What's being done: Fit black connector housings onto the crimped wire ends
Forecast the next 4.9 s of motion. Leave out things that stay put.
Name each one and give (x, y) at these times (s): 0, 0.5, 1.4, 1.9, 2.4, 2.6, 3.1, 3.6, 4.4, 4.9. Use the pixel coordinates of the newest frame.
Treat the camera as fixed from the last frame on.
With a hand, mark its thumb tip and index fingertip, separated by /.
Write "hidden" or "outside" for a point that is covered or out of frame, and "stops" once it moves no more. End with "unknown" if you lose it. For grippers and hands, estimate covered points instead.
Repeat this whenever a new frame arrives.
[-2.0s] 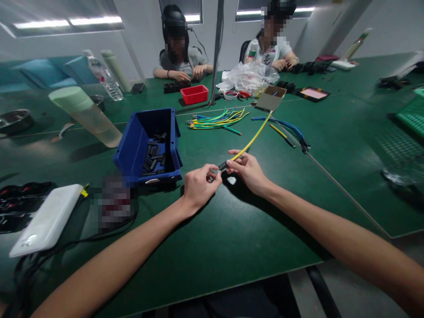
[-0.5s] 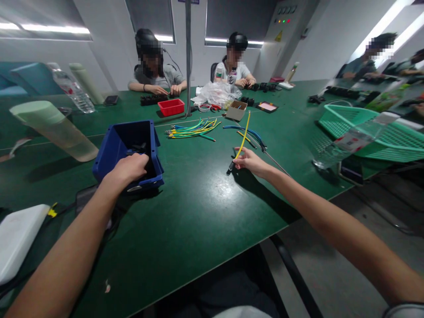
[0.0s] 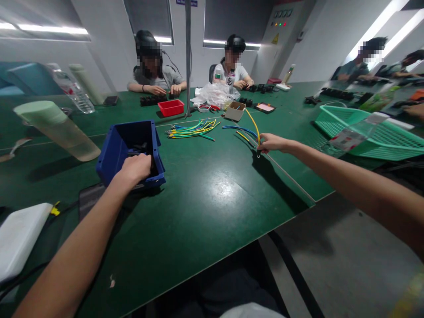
yellow wire with black connector housing: (256, 128) (245, 125) (243, 131) (243, 131) (239, 133) stops
black connector housing: hidden hidden hidden hidden (204, 177) (205, 180) (207, 183) stops
left hand: (151, 167)/(153, 165) (153, 165)/(152, 166) (146, 163)/(147, 160) (149, 148)/(146, 142) (205, 180)/(204, 177) (205, 183)/(204, 182) (206, 184)/(205, 185) stops
right hand: (257, 150)/(255, 144) (258, 144)/(254, 139) (254, 145)/(252, 143) (254, 144)/(253, 143) (243, 136)/(242, 135) (220, 150)/(224, 150) (192, 146)/(194, 135) (170, 138)/(177, 126) (173, 131)/(173, 129) (177, 103)/(176, 96)

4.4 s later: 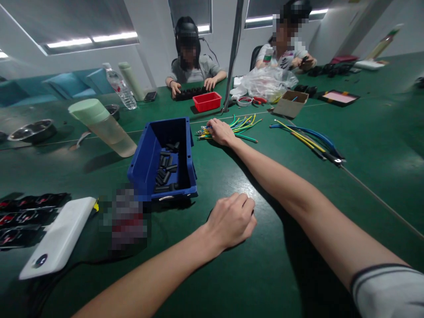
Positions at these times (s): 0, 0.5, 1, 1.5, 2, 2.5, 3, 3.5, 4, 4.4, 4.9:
blue wire with crimped terminal: hidden (225, 95) (225, 83) (243, 39) (255, 138) (254, 137) (254, 137) (254, 137) (254, 137) (256, 144) (315, 195)
black connector housing: (253, 211) (254, 210) (254, 209) (254, 210) (253, 210) hidden hidden hidden (252, 206) (234, 184) (230, 184)
green wire with crimped terminal: hidden (222, 131) (225, 126) (227, 138) (227, 139) (230, 130) (225, 131) (220, 131) (217, 130) (217, 132) hidden
left hand: (251, 213)/(249, 213) (251, 214)/(251, 212) (250, 214)/(250, 211) (250, 213)/(251, 211) (249, 213)/(250, 211) (248, 213)/(250, 212) (249, 214)/(250, 212) (250, 214)/(250, 211) (249, 213)/(249, 210) (239, 187)/(241, 183) (236, 187)/(237, 182)
right hand: (208, 129)/(208, 127) (218, 94)/(217, 86) (232, 63)/(223, 57) (234, 45)/(223, 39) (235, 145)/(231, 145) (235, 140)/(234, 144) (242, 133)/(240, 136) (224, 138)/(224, 125) (221, 136)/(222, 120) (223, 145)/(228, 143) (256, 187)/(254, 186)

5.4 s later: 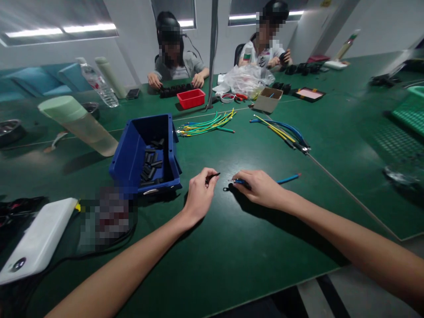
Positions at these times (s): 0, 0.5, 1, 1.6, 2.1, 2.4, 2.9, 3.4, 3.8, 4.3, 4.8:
blue wire with crimped terminal: (268, 184) (278, 180) (276, 179) (273, 181) (271, 183) (271, 183) (270, 185) (275, 187) (279, 185) (270, 181) (272, 184)
black connector housing: (213, 176) (221, 177) (221, 178) (226, 183) (227, 185) (227, 186) (227, 186) (231, 188) (231, 181) stops
left hand: (217, 177)/(219, 177) (223, 179)/(225, 176) (226, 179)/(224, 177) (229, 186)/(231, 183) (231, 188)/(233, 185) (233, 189)/(235, 185) (233, 189)/(235, 185) (233, 192)/(238, 189) (226, 182)/(231, 179) stops
right hand: (235, 185)/(233, 183) (239, 181)/(239, 179) (241, 180)/(243, 181) (238, 183)/(244, 187) (237, 187)/(240, 187) (237, 188)/(239, 189) (235, 190)/(237, 190) (236, 192)/(236, 193) (239, 187)/(237, 186) (237, 182)/(235, 181) (236, 184)/(230, 180)

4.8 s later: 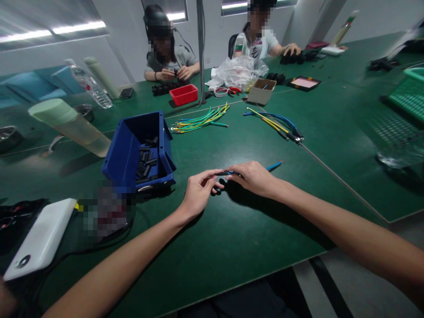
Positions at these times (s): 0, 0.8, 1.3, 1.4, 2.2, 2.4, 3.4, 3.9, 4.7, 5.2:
blue wire with crimped terminal: (251, 173) (252, 177) (255, 178) (254, 178) (251, 175) (250, 173) (252, 173) (251, 174) (244, 167) (235, 155)
left hand: (219, 177)/(224, 172) (222, 180)/(226, 175) (224, 183)/(227, 177) (225, 183)/(228, 177) (223, 179)/(224, 173) (220, 177)/(221, 170) (219, 178)/(224, 173) (218, 178)/(223, 174) (220, 180)/(217, 175) (215, 186)/(222, 181)

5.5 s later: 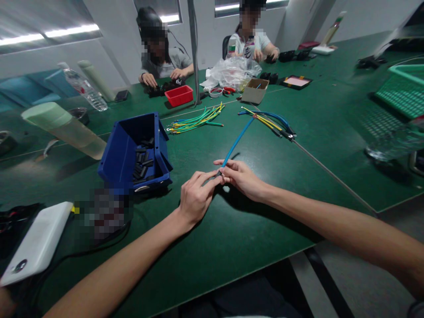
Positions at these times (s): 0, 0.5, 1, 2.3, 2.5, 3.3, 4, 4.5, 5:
blue wire with crimped terminal: (235, 146) (240, 142) (232, 140) (227, 141) (220, 141) (233, 138) (240, 128) (243, 122) (255, 114)
black connector housing: (218, 174) (217, 174) (218, 176) (217, 177) (218, 183) (224, 177) (233, 163) (239, 154) (247, 145)
left hand: (215, 186)/(224, 180) (217, 181)/(218, 177) (218, 178)/(216, 180) (221, 178)/(220, 179) (222, 181)/(222, 184) (224, 181)/(216, 187) (163, 136)/(176, 132) (143, 131)/(136, 133) (148, 166)/(146, 159)
right hand: (219, 170)/(215, 164) (220, 170)/(221, 161) (220, 169)/(222, 165) (220, 176)/(217, 165) (218, 179)/(213, 169) (222, 171)/(217, 160) (229, 156)/(225, 140) (234, 149)/(232, 138) (245, 139)/(246, 131)

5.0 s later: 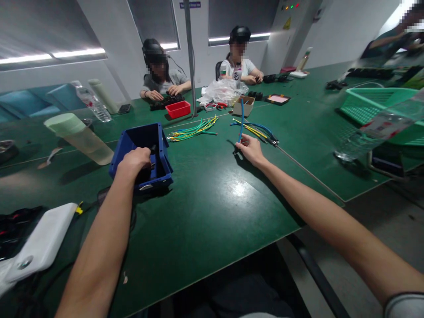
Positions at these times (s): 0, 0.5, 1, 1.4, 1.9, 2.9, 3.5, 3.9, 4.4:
blue wire with crimped terminal: (242, 124) (257, 117) (255, 127) stops
black connector housing: (237, 149) (246, 145) hidden hidden hidden (271, 141) stops
black connector housing: hidden hidden hidden (151, 148) (152, 153) hidden hidden hidden (234, 183)
left hand: (151, 169)/(149, 163) (151, 164)/(152, 158) (148, 157)/(149, 151) (150, 158)/(149, 151) (150, 154)/(148, 150) (244, 200)/(243, 196) (245, 200)/(254, 188) (245, 200)/(259, 191) (229, 188)/(239, 178)
right hand: (236, 145)/(236, 138) (247, 140)/(247, 133) (270, 138)/(269, 133) (271, 136)/(269, 133) (253, 139)/(254, 136) (236, 146)/(241, 148) (216, 146)/(221, 147) (193, 143)/(193, 137) (172, 138)/(174, 130)

